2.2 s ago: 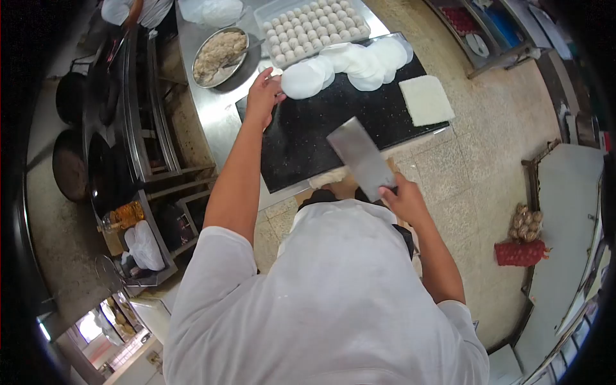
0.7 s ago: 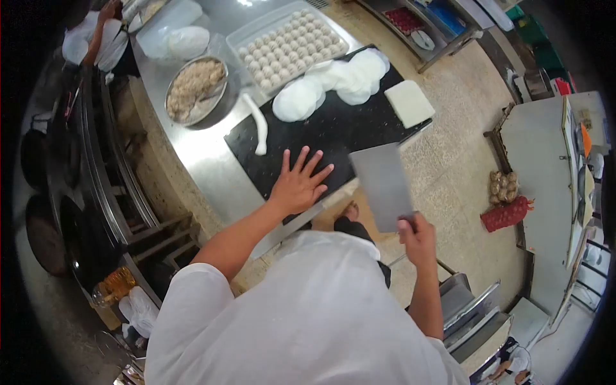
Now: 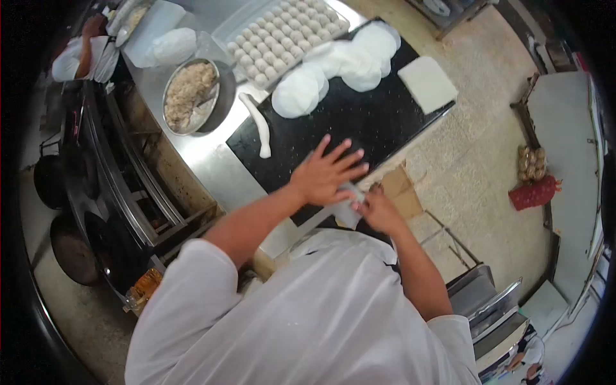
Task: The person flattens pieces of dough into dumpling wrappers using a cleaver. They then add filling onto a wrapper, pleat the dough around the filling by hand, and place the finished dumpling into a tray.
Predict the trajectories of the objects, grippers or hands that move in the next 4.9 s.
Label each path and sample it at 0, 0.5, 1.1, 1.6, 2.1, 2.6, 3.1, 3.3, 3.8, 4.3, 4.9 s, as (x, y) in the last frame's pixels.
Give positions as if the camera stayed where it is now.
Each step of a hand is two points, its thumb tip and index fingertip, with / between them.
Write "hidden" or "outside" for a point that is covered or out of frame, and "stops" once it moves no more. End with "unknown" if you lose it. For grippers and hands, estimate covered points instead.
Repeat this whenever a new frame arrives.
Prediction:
steel cleaver: (345, 200) (349, 202) (356, 182) (366, 184) (370, 183) (359, 220) (327, 173) (349, 185) (441, 115) (334, 160) (355, 205)
white dough log: (260, 123) (260, 123) (260, 123) (260, 123) (260, 123) (260, 123) (260, 123) (260, 123) (256, 119) (252, 136) (259, 143)
round dough wrapper: hidden hidden (326, 184) (326, 184) (326, 184) (333, 181) (323, 163) (317, 170) (286, 103) stops
left hand: (354, 189)/(367, 161) (356, 208)/(377, 183) (365, 180)/(387, 158) (378, 181)/(395, 155) (381, 182)/(401, 157) (343, 179)/(336, 169) (324, 173)/(321, 162) (304, 145)/(299, 132) (266, 139)/(249, 136) (261, 166)/(255, 160) (306, 197)/(302, 186)
right hand: (355, 203)/(362, 198) (352, 217)/(369, 196) (358, 199)/(381, 178) (371, 197)/(389, 181) (373, 202)/(391, 182) (368, 251)/(381, 236) (351, 192)/(359, 178) (377, 198)/(380, 183) (449, 143)/(448, 146) (354, 188)/(358, 183) (377, 230)/(380, 225)

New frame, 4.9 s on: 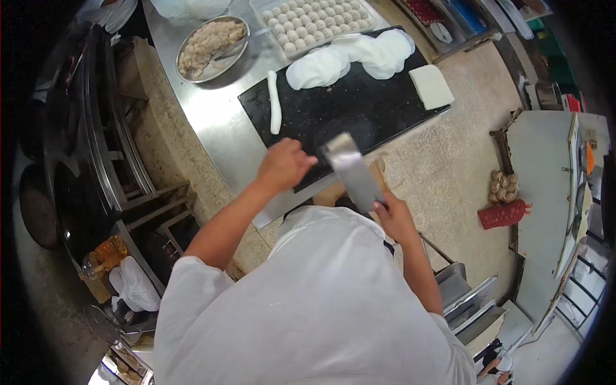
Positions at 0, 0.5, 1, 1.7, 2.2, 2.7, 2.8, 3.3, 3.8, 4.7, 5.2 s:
steel cleaver: (356, 176) (429, 105) (353, 159) (348, 167) (352, 169) (358, 169) (356, 179) (368, 168) (359, 122) (368, 149) (347, 147)
round dough wrapper: hidden hidden (334, 154) (334, 154) (334, 154) (334, 154) (334, 154) (334, 154) (341, 140) (332, 142) (321, 151)
left hand: (309, 162)/(306, 152) (372, 139)/(378, 116) (373, 147)/(386, 124) (365, 161)/(384, 143) (367, 163)/(386, 144) (374, 159)/(390, 135) (365, 179)/(384, 156) (378, 134)/(360, 120) (340, 135)/(338, 124) (328, 129)/(322, 131) (318, 145)/(314, 149)
right hand: (376, 202)/(378, 199) (431, 117)/(425, 123) (366, 161)/(370, 165) (352, 185)/(364, 171) (357, 187)/(369, 174) (364, 179)/(375, 168) (356, 191)/(365, 174) (364, 198)/(382, 187) (372, 150)/(383, 143) (394, 165)/(394, 151) (373, 163)/(378, 151)

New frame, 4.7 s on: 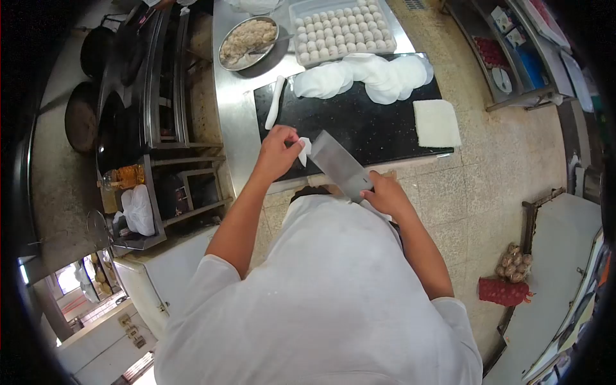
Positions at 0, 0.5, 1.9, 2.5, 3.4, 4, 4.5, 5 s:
steel cleaver: (343, 167) (324, 159) (301, 139) (315, 179) (319, 184) (332, 171) (342, 168) (348, 176)
round dough wrapper: (304, 150) (298, 156) (306, 86) (306, 86) hidden hidden hidden hidden
left hand: (300, 137)/(295, 138) (292, 149)/(288, 151) (265, 126)/(260, 119) (282, 156)/(280, 147) (332, 179)/(354, 162) (338, 173)/(367, 162) (350, 171)/(376, 159) (359, 177)/(387, 167)
right hand: (363, 191)/(371, 178) (343, 182)/(355, 173) (312, 170)/(318, 167) (328, 210)/(333, 207) (328, 188)/(337, 187) (336, 181)/(355, 179) (338, 185)/(364, 177) (349, 191)/(372, 185)

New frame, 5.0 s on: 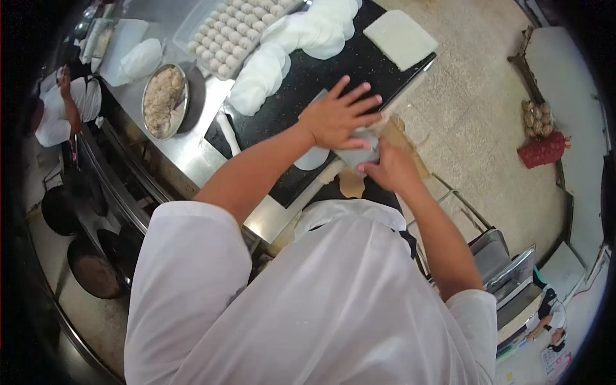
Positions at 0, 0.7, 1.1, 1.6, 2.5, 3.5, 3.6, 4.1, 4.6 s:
steel cleaver: (352, 149) (355, 128) (358, 162) (332, 156) (435, 83) (262, 175) (286, 181) (442, 48) (323, 187)
round dough wrapper: (311, 158) (311, 158) (298, 152) (274, 150) (228, 117) (233, 110) (233, 110) hidden hidden
left hand: (364, 143)/(383, 114) (364, 102)/(361, 62) (307, 134)/(302, 123) (258, 131)/(252, 118) (217, 125)/(204, 120) (231, 174)/(228, 175) (240, 174)/(236, 176) (333, 159)/(336, 127) (333, 173)/(342, 144)
right hand: (364, 162)/(381, 141) (359, 154)/(380, 136) (374, 199)/(386, 185) (366, 171)/(366, 152) (442, 124)/(441, 122) (299, 189)/(304, 182) (322, 198)/(328, 192) (436, 83)/(428, 86) (336, 189)/(348, 181)

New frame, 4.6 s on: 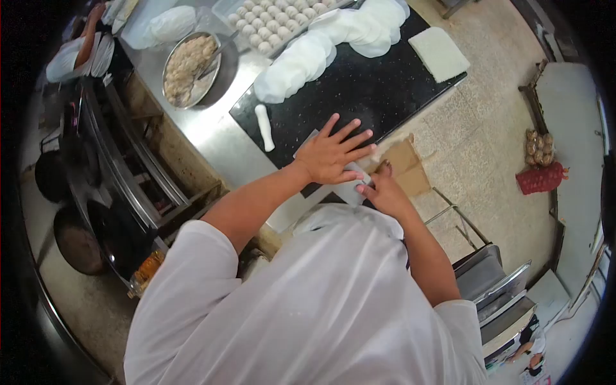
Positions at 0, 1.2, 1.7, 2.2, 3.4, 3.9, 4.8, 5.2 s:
steel cleaver: (346, 181) (362, 134) (367, 140) (369, 142) (333, 127) (401, 138) (292, 166) (336, 168)
white dough log: (265, 128) (265, 128) (265, 128) (265, 128) (265, 128) (265, 128) (272, 138) (270, 128)
round dough wrapper: hidden (332, 153) (332, 153) (332, 153) (331, 146) (263, 88) stops
left hand: (360, 168)/(373, 141) (376, 129)/(390, 100) (379, 128)/(393, 99) (385, 136)/(401, 107) (330, 146)/(325, 132) (244, 82)/(238, 74) (273, 154)/(265, 148) (279, 157)/(275, 168)
right hand: (358, 185)/(369, 179) (370, 160)/(390, 131) (371, 160)/(388, 142) (375, 165)/(393, 148) (362, 159)/(372, 149) (427, 166)/(432, 158) (330, 181)/(332, 175) (367, 192)/(372, 187)

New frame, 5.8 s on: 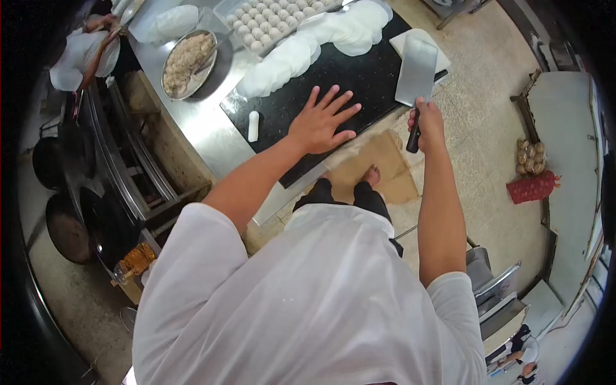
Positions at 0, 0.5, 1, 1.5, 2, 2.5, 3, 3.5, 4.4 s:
steel cleaver: (417, 77) (341, 149) (348, 131) (351, 130) (355, 128) (361, 131) (355, 188) (322, 158) (380, 99)
round dough wrapper: hidden (319, 140) (319, 140) (319, 140) (319, 140) (319, 140) (315, 133) (301, 145) (247, 87)
left hand: (352, 129)/(359, 101) (356, 133)/(369, 105) (360, 129)/(379, 105) (360, 124)/(376, 98) (366, 121)/(379, 93) (375, 126)/(391, 97) (323, 127)/(316, 122) (300, 124)/(297, 113) (254, 132)/(245, 128)
right hand: (419, 95)/(413, 104) (355, 149)/(366, 152) (353, 151)/(376, 136) (355, 152)/(376, 132) (362, 146)/(380, 128) (368, 147)/(388, 128) (364, 222)/(379, 210) (341, 171)/(347, 155) (384, 123)/(387, 125)

